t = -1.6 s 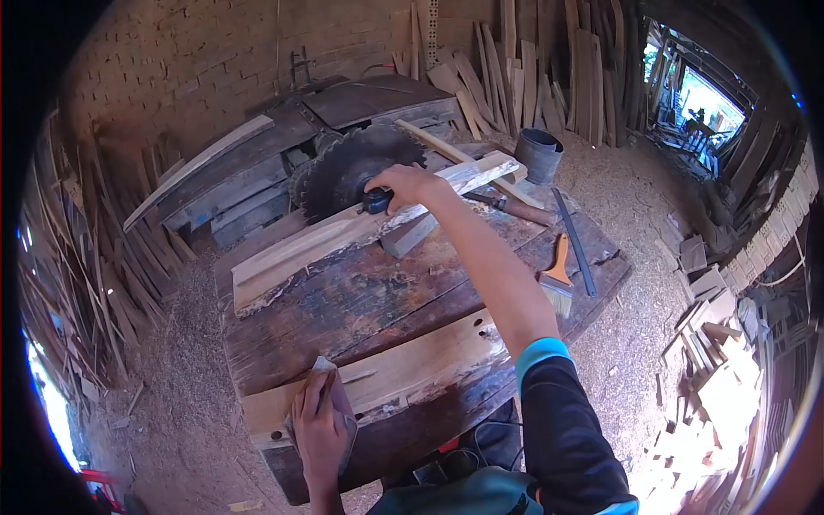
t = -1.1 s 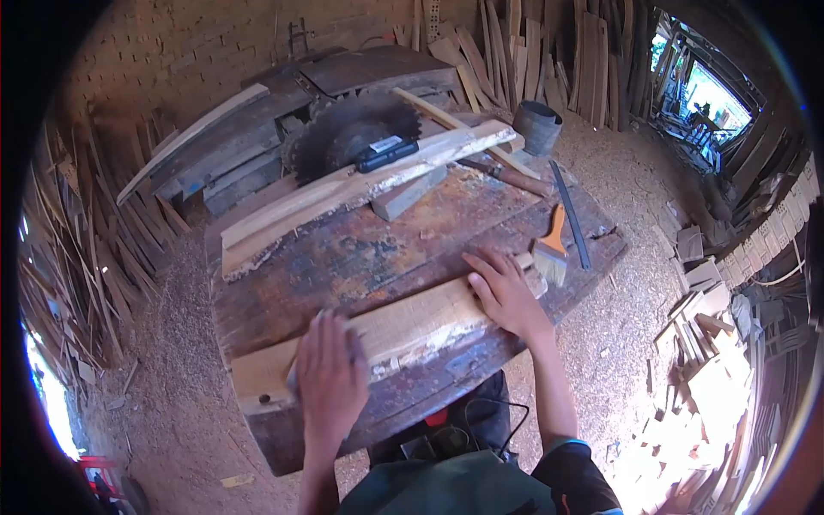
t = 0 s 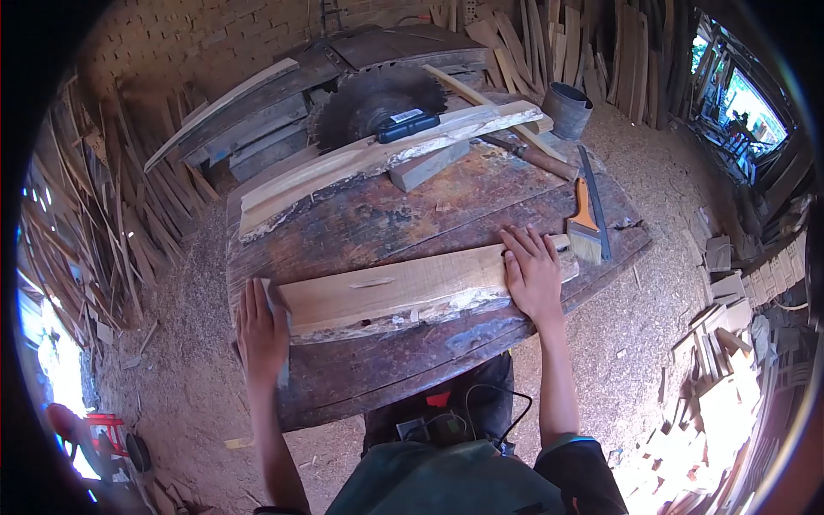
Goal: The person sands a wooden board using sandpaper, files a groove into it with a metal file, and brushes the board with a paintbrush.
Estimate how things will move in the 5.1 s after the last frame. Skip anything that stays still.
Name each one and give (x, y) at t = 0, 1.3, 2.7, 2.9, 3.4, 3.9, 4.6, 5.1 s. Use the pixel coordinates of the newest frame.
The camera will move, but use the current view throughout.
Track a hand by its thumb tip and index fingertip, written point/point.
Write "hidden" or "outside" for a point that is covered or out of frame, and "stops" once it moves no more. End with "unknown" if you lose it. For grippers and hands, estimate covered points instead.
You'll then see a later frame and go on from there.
pale wooden board with knot holes and bark edge: (409, 295) (418, 279) (435, 276) (428, 271) (432, 275) (434, 268) (421, 241) (424, 252)
folded sheet of sandpaper: (272, 322) (295, 283) (493, 252) (476, 236) (502, 256) (551, 217) (556, 183) (495, 211)
left hand: (271, 308)/(263, 285) (329, 273)/(320, 251) (349, 319)/(319, 267) (351, 320)/(309, 272) (332, 310)/(323, 283) (353, 326)/(329, 308) (349, 294)/(312, 273) (352, 298)/(316, 281)
right hand: (511, 252)/(506, 231) (514, 253)/(509, 235) (481, 277)/(478, 239) (457, 267)/(459, 226) (494, 271)/(496, 238) (531, 237)/(536, 204) (537, 185)/(540, 162) (495, 231)/(487, 199)

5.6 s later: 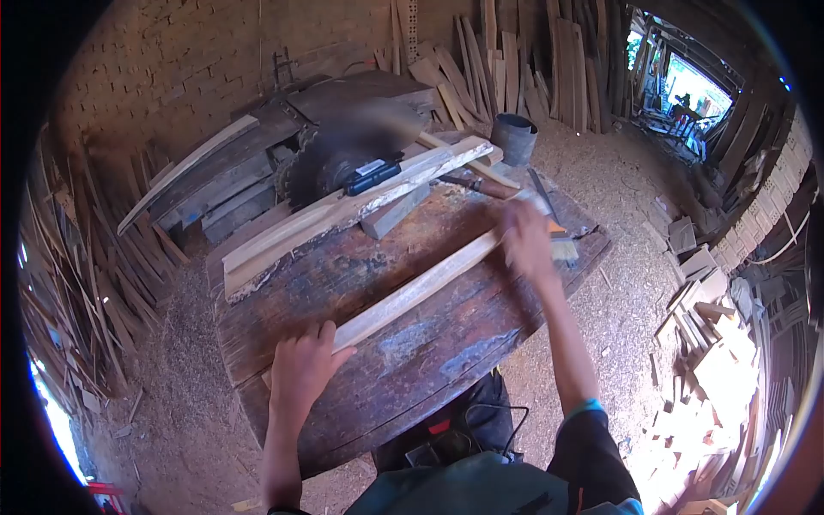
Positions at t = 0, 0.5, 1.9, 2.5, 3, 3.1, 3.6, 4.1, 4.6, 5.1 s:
folded sheet of sandpaper: (524, 219) (514, 243) (493, 279) (519, 257) (499, 269) (506, 261) (517, 259) (527, 257) (521, 260) (509, 268)
left hand: (352, 352)/(323, 340) (376, 358)/(355, 324) (363, 357)/(332, 301) stops
right hand: (505, 232)/(500, 214) (507, 257)/(506, 226) (482, 276)/(489, 250) (503, 248)/(515, 228) (493, 262)/(500, 241) (493, 259)/(503, 245) (501, 261)/(505, 239) (513, 255)/(526, 234) (513, 253)/(523, 238) (502, 262)/(508, 243)

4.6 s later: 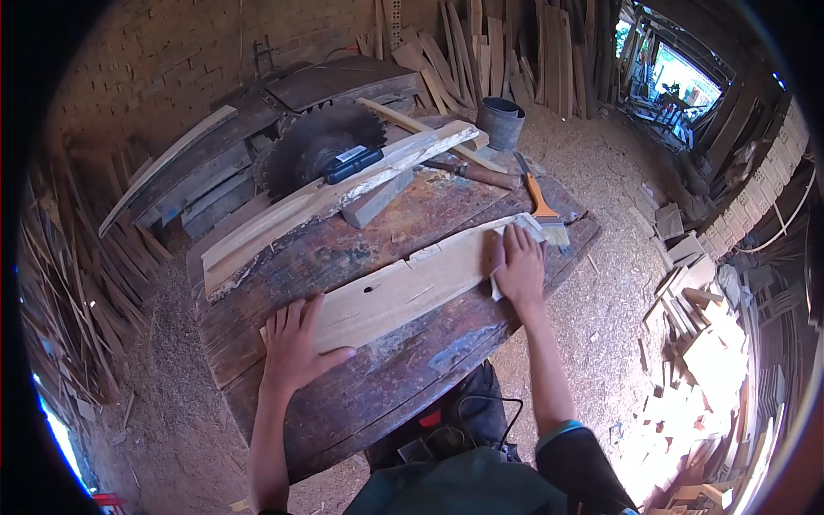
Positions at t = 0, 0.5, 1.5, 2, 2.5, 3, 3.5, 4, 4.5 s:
folded sheet of sandpaper: (510, 247) (498, 256) (478, 260) (480, 253) (445, 268) (403, 269) (343, 301) (366, 301) (280, 326)
left hand: (352, 356)/(318, 297) (351, 356)/(316, 299) (341, 340)/(312, 294) (342, 341)/(314, 297) (342, 337)/(319, 295) (406, 284)/(405, 268) (377, 314)/(371, 288) (404, 302)/(398, 269) (297, 338)/(295, 317)
right hand: (502, 241)/(511, 225) (491, 250)/(496, 230) (475, 263)/(468, 236) (473, 257)/(466, 230) (440, 272)/(442, 242) (397, 311)/(388, 290) (464, 236)/(473, 215) stops

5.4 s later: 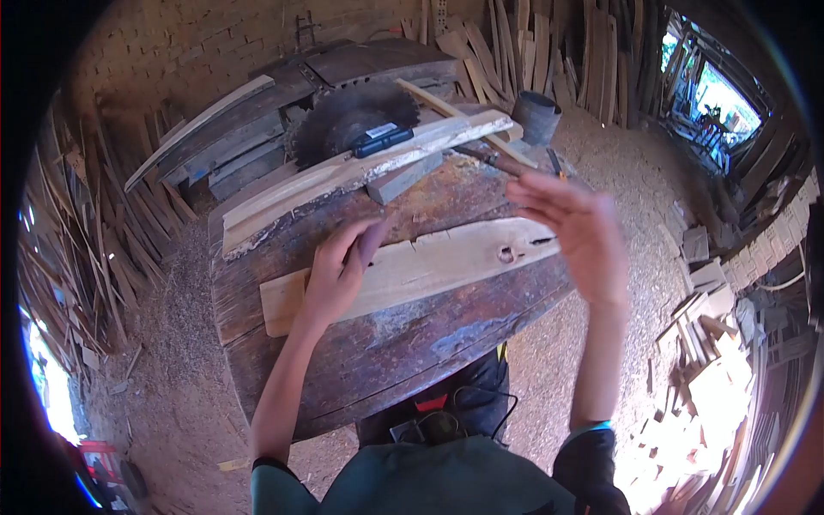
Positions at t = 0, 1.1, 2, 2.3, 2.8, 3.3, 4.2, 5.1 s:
pale wooden board with knot holes and bark edge: (412, 268) (412, 268) (412, 268) (412, 268) (412, 266) (432, 264) stops
folded sheet of sandpaper: (371, 242) hidden (396, 267) (395, 259) (425, 274) (431, 265) (388, 245) (385, 240)
left hand: (355, 245)/(375, 220) (460, 362)/(465, 346) (393, 302)/(382, 292) (376, 289)/(370, 277) (418, 285)/(413, 283) (451, 291)/(442, 269) (418, 269)/(417, 269) (394, 243)/(388, 230)
right hand: (605, 185)/(523, 176) (740, 445)/(634, 413) (720, 429)/(633, 406) (694, 326)/(626, 329) (484, 220)/(489, 218) stops

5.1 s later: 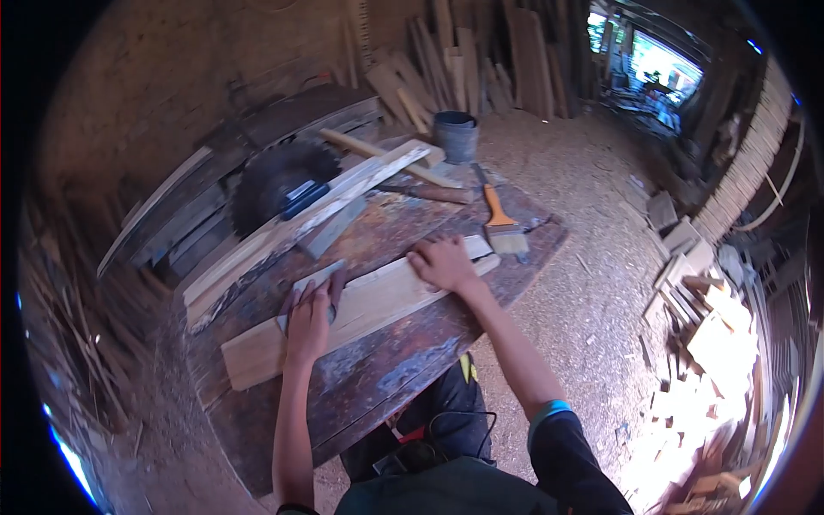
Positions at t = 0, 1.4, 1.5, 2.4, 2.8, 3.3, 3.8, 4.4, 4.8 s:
pale wooden board with knot holes and bark edge: (366, 303) (354, 312) (350, 311) (381, 301) (420, 289) (417, 298) (411, 301) (413, 301) (404, 297)
folded sheet of sandpaper: (317, 294) (274, 347) (246, 346) (384, 293) (434, 277) (464, 271) (483, 253) (514, 228) (525, 231)
orange-handled paintbrush: (500, 219) (500, 219) (500, 219) (500, 219) (515, 208) stops
left hand: (322, 295)/(319, 283) (335, 390)/(300, 324) (301, 385)/(263, 325) (409, 352)/(406, 284) (470, 330)/(464, 266) (341, 377)/(319, 318) (332, 380)/(301, 321) (329, 380)/(299, 329) (316, 344)/(300, 312)
right hand: (412, 257)/(415, 250) (427, 239)/(427, 244) (425, 240)/(427, 244) (447, 223)/(447, 229) (476, 215)/(466, 212) (471, 272)/(473, 245) (478, 261)/(491, 228) (511, 228)/(528, 208) (523, 234)/(536, 210)

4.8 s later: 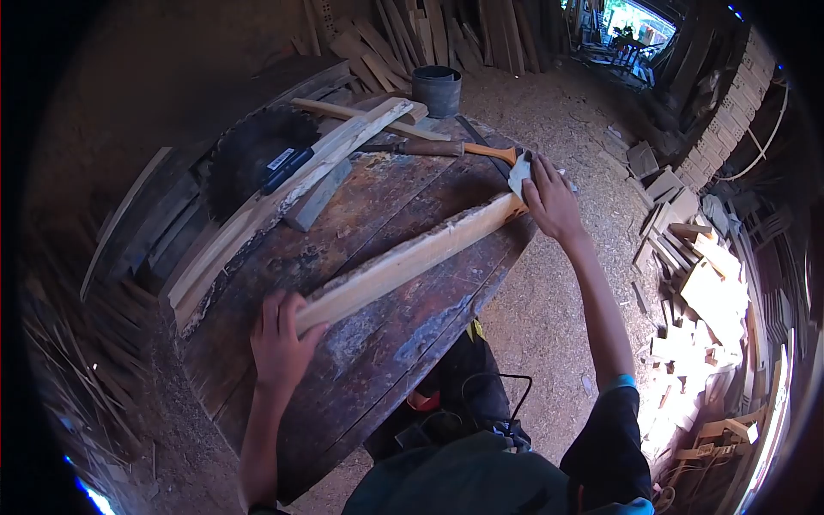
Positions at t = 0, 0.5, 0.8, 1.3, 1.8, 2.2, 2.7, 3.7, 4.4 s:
pale wooden board with knot holes and bark edge: (412, 257) (439, 276) (443, 267) (434, 257) (432, 260) (441, 257) (440, 256) (421, 270) (425, 268)
folded sheet of sandpaper: (528, 178) (556, 222) (546, 238) (495, 213) (503, 208) (504, 212) (523, 200) (521, 217) (509, 220)
left hand: (321, 324)/(300, 291) (352, 356)/(339, 325) (352, 354)/(344, 330) (441, 273)/(421, 229) (430, 269)/(413, 235) (413, 249)/(412, 237) (412, 251)/(411, 239) (389, 235)/(396, 224) (397, 244)/(401, 237)
right hand: (527, 181)/(536, 157) (549, 223)/(562, 194) (537, 239)/(556, 210) (491, 216)/(498, 197) (499, 216)/(505, 191) (500, 216)/(507, 197) (515, 201)/(523, 181) (516, 206)/(512, 188) (503, 233)/(496, 203)

